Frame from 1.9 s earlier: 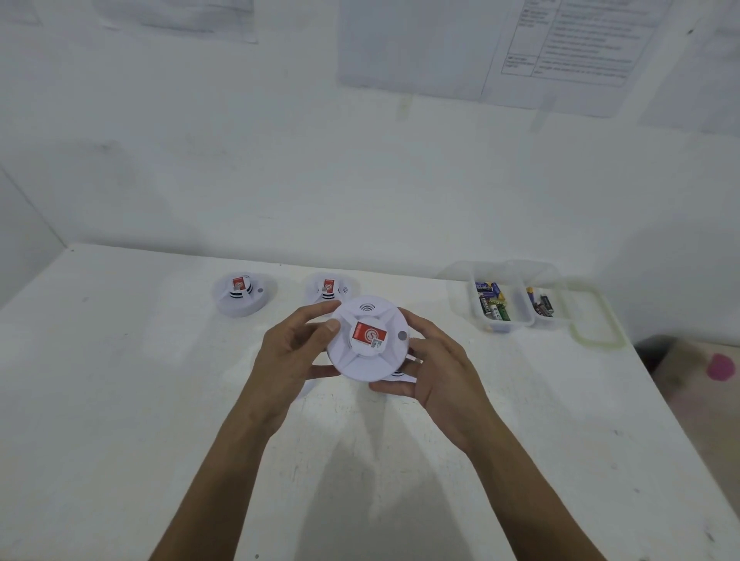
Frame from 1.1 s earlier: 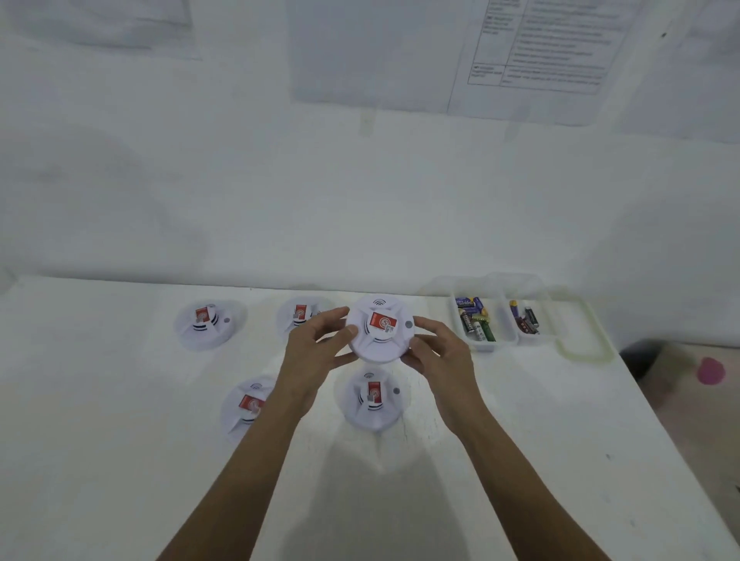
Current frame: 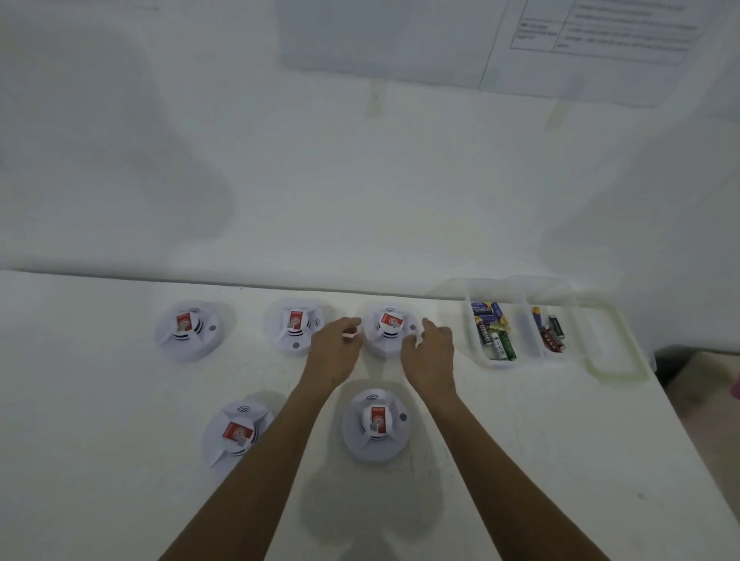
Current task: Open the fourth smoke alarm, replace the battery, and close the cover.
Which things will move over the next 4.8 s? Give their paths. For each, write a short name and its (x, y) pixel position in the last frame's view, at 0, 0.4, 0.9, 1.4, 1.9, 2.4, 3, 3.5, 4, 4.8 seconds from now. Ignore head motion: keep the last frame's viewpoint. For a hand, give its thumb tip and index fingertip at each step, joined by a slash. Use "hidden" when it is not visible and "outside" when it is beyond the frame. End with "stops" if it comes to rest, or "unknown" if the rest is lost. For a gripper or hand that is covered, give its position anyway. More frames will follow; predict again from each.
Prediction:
white round smoke alarm: (295, 326) (295, 326) (293, 325) (302, 335) (291, 476) outside outside outside outside (250, 555)
white plastic mounting plate: hidden hidden hidden hidden (285, 513) outside outside outside outside outside
left hand: (358, 333)/(358, 318) (280, 320)/(274, 307) (277, 323)/(272, 322) (276, 330)/(268, 318) (277, 421)/(316, 434) (225, 497)/(323, 509) (237, 542)/(334, 487) (241, 536)/(328, 487) (248, 503)/(327, 469) (201, 540)/(307, 454)
right hand: (412, 334)/(417, 325) (338, 324)/(339, 308) (317, 328)/(312, 327) (337, 332)/(337, 314) (293, 542)/(306, 454) outside outside outside outside/(271, 547) outside/(391, 504)

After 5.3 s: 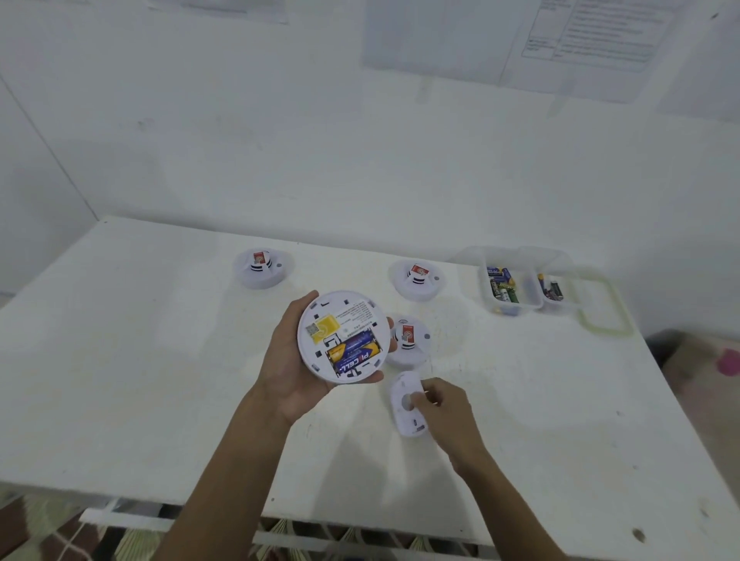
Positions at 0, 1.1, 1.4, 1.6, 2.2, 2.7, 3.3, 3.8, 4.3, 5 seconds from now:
white round smoke alarm: (343, 337) (347, 340) (348, 345) (348, 346) (353, 362) (350, 376) (343, 348) (338, 335) (339, 335) (350, 327)
white plastic mounting plate: (408, 403) hidden hidden (412, 418) stops
blue and yellow battery: (350, 345) (354, 349) (346, 361) (345, 362) (366, 373) (367, 387) (402, 352) (396, 361) (387, 358) (401, 347)
blue and yellow battery: (356, 357) (358, 365) (350, 374) (348, 375) (350, 387) (348, 403) (352, 371) (345, 361) (343, 363) (370, 341)
left hand: (333, 302)/(378, 304) (316, 303)/(358, 308) (321, 303)/(366, 311) (315, 310)/(365, 317) (341, 314)/(387, 325) (343, 325)/(383, 343) (313, 311)/(361, 309) (300, 306)/(346, 290) (307, 307)/(342, 292) (315, 301)/(349, 287)
right hand: (413, 395)/(410, 398) (381, 347)/(385, 341) (355, 363)/(349, 353) (353, 361)/(345, 354) (350, 376)/(343, 377) (351, 393)/(349, 388) (384, 349)/(377, 344) (358, 347)/(366, 352) (353, 349)/(367, 348) (369, 333)/(390, 332)

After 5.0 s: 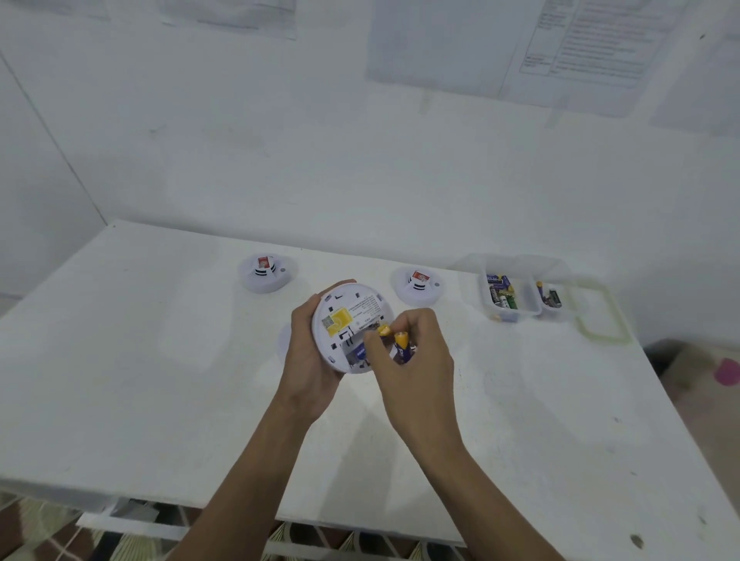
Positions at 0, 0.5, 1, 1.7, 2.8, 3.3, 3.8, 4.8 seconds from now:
white round smoke alarm: (353, 327) (404, 317) (479, 303) (492, 309) (470, 308) (474, 300) (456, 306) (442, 301)
blue and yellow battery: (402, 347) (488, 304) (556, 289) (537, 295) (540, 289) stops
blue and yellow battery: (372, 341) (465, 308) (550, 290) (530, 290) (530, 290) (530, 290) (530, 290) hidden
left hand: (319, 301)/(352, 289) (375, 287)/(413, 283) (461, 276)/(490, 275) (476, 283)/(496, 288) (446, 285)/(474, 285) (474, 272)/(468, 283) (427, 289)/(467, 280) (415, 283)/(454, 271)
right hand: (371, 332)/(392, 332) (473, 298)/(469, 285) (564, 280)/(558, 274) (551, 297)/(545, 298) (497, 287)/(498, 286) (501, 278)/(496, 271) (489, 275)/(492, 276) (502, 252)/(495, 246)

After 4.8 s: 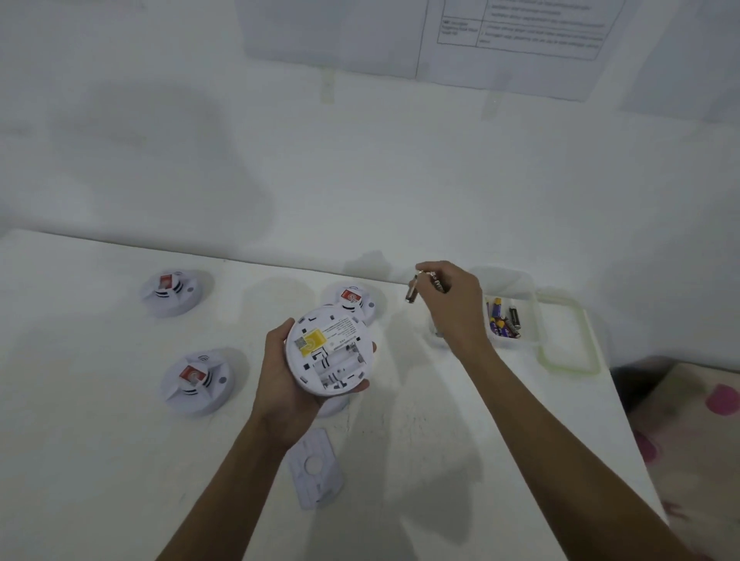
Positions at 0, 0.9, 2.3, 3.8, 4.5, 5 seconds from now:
white round smoke alarm: (330, 350) (197, 355) (189, 358) (207, 345) (221, 360) (228, 369)
black Eveready battery: (413, 290) (181, 375) (168, 374) (215, 353) (228, 370) (236, 380)
black Eveready battery: (437, 283) (216, 383) (200, 379) (188, 375) (232, 383) (240, 392)
left hand: (299, 326)/(344, 312) (149, 318)/(221, 318) (155, 327)/(193, 323) (144, 321)/(211, 307) (176, 336)/(230, 325) (188, 343)/(239, 332)
right hand: (425, 278)/(417, 270) (176, 383)/(171, 361) (171, 379)/(167, 361) (183, 374)/(206, 362) (277, 393)/(278, 391) (280, 465)/(323, 452)

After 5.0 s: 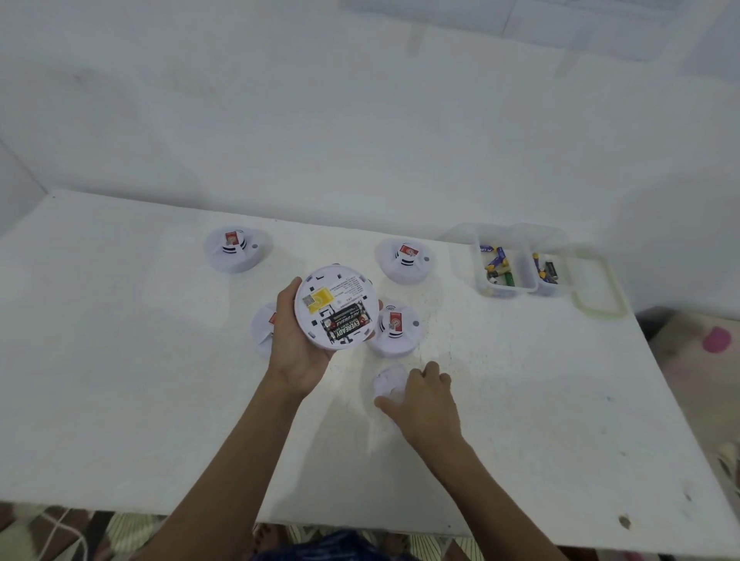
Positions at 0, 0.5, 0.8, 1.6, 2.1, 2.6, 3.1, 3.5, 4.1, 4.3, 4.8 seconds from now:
white round smoke alarm: (336, 307) (331, 307) (336, 306) (339, 296) (337, 291) (339, 290) (338, 293) (339, 294) (330, 300) (328, 297) (364, 264)
white plastic mounting plate: (393, 387) (397, 363) (421, 303) (345, 286) (338, 285) (341, 285) (339, 288) (338, 288) (330, 297) (331, 293) hidden
left hand: (306, 282)/(339, 275) (297, 283)/(337, 272) (301, 281)/(340, 267) (305, 282)/(335, 264) (296, 274)/(337, 261) (298, 277)/(334, 258) (297, 277)/(336, 261) (296, 268)/(340, 259) (289, 277)/(336, 261) (291, 272)/(330, 258) (320, 250)/(334, 234)
right hand: (376, 393)/(408, 383) (402, 376)/(411, 387) (420, 288)/(426, 317) (331, 301)/(340, 280) (329, 305)/(335, 279) (330, 304)/(343, 280) (329, 307)/(338, 281) (323, 309)/(333, 284) (375, 317)/(337, 293) (345, 338)/(338, 298) (397, 287)/(384, 260)

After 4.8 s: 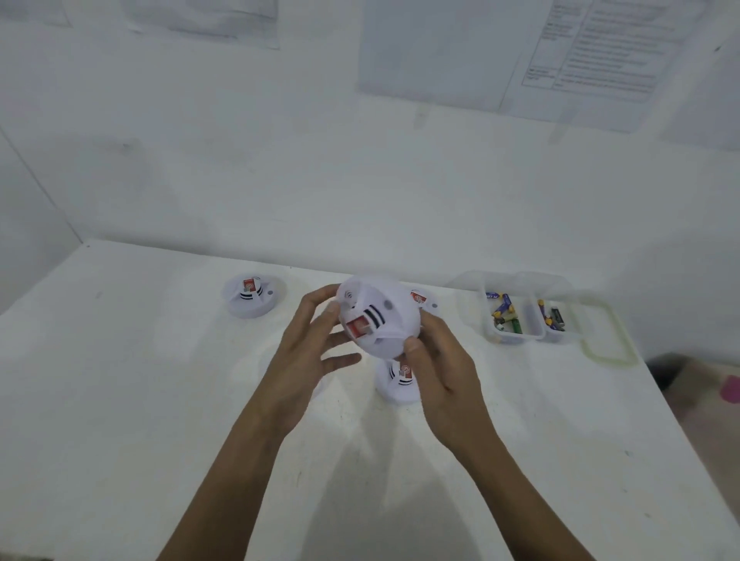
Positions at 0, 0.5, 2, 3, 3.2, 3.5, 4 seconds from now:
white round smoke alarm: (378, 316) (393, 329) (387, 326) (379, 325) (376, 319) (356, 298) (339, 293)
left hand: (337, 303)/(350, 288) (353, 317)/(362, 292) (350, 316)/(359, 291) (340, 314)/(349, 288) (338, 312)/(343, 288) (324, 296)/(325, 287) (315, 299)/(322, 297)
right hand: (410, 339)/(397, 312) (433, 321)/(422, 308) (419, 318)/(408, 306) (410, 334)/(398, 318) (397, 324)/(405, 304) (375, 302)/(378, 291) (357, 299)/(357, 310)

